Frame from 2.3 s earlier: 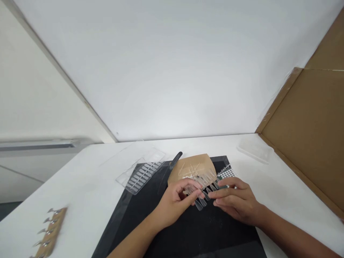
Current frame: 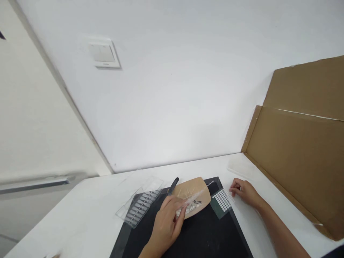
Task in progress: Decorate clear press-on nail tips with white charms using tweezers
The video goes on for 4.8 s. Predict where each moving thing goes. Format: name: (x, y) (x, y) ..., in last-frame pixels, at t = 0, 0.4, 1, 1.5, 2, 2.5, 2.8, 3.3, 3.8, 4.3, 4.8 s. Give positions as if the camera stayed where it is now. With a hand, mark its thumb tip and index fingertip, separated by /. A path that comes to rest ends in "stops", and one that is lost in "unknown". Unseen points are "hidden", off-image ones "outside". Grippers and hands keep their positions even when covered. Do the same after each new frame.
left hand: (182, 207)/(188, 204) (183, 208)/(188, 203) (183, 207)/(189, 202) (184, 207)/(189, 203) (184, 207)/(190, 202) (184, 206)/(187, 208) (185, 206)/(188, 205) (188, 210)/(191, 208) (190, 211)/(194, 209) stops
right hand: (230, 188)/(232, 191) (231, 193)/(235, 193) (231, 193)/(235, 192) (232, 191)/(236, 192) (231, 195)/(236, 194) (228, 191)/(231, 191) (220, 184)/(219, 180) (208, 194)/(207, 181) (204, 200)/(204, 186) (203, 205)/(202, 189) (204, 206)/(201, 191)

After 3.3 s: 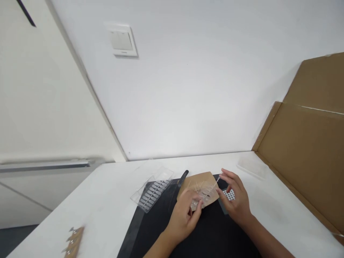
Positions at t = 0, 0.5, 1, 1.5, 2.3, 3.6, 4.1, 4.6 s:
thin clear plastic sprue: (218, 180) hidden hidden hidden hidden hidden hidden (227, 186)
right hand: (220, 189)/(220, 176) (215, 195)/(215, 181) (214, 199)/(213, 184) (215, 200)/(213, 186) (216, 198)/(212, 195) (218, 193)/(211, 187) (217, 195)/(217, 182) (220, 189)/(224, 181)

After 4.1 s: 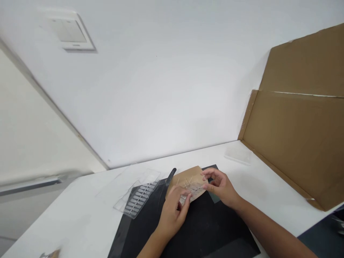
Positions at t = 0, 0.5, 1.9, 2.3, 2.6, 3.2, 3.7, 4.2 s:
thin clear plastic sprue: hidden (208, 176) (218, 154) hidden hidden hidden hidden hidden
left hand: (189, 195)/(190, 196) (190, 196)/(192, 194) (185, 193)/(184, 183) (185, 194)/(186, 188) (186, 196)/(188, 191) (186, 197)/(188, 192) stops
right hand: (202, 186)/(202, 175) (204, 181)/(208, 173) (224, 157)/(227, 157) (241, 162)/(239, 155) (245, 200)/(243, 183) (233, 195)/(228, 177) (235, 195)/(227, 185) (235, 191)/(231, 191)

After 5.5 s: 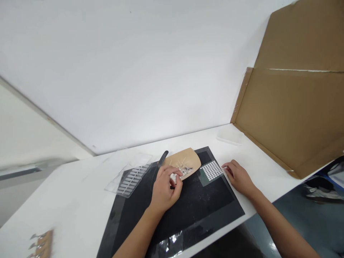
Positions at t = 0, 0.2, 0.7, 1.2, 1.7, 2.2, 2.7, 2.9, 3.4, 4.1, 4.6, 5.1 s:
right hand: (226, 169)/(222, 168) (226, 169)/(223, 169) (226, 170)/(225, 170) (224, 171)/(226, 173) (225, 170)/(229, 175) (226, 173)/(230, 177) stops

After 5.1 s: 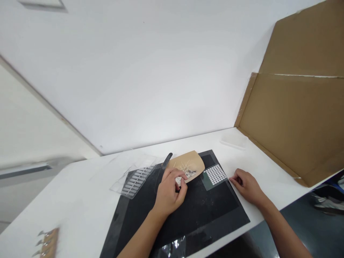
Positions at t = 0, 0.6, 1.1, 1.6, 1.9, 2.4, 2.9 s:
sheet of white adhesive dots: (215, 176) (215, 176) (215, 176) (215, 176) (219, 170) (232, 164) (238, 158)
left hand: (183, 180)/(186, 176) (183, 181)/(185, 176) (184, 181)/(186, 176) (183, 181)/(186, 176) (183, 180)/(185, 176) (182, 180)/(184, 176) (175, 174)/(177, 171)
right hand: (231, 178)/(236, 183) (230, 182)/(233, 186) (232, 177)/(233, 181) (231, 180)/(231, 181) (234, 175)/(233, 175) (239, 171)/(238, 164) (241, 170)/(242, 168)

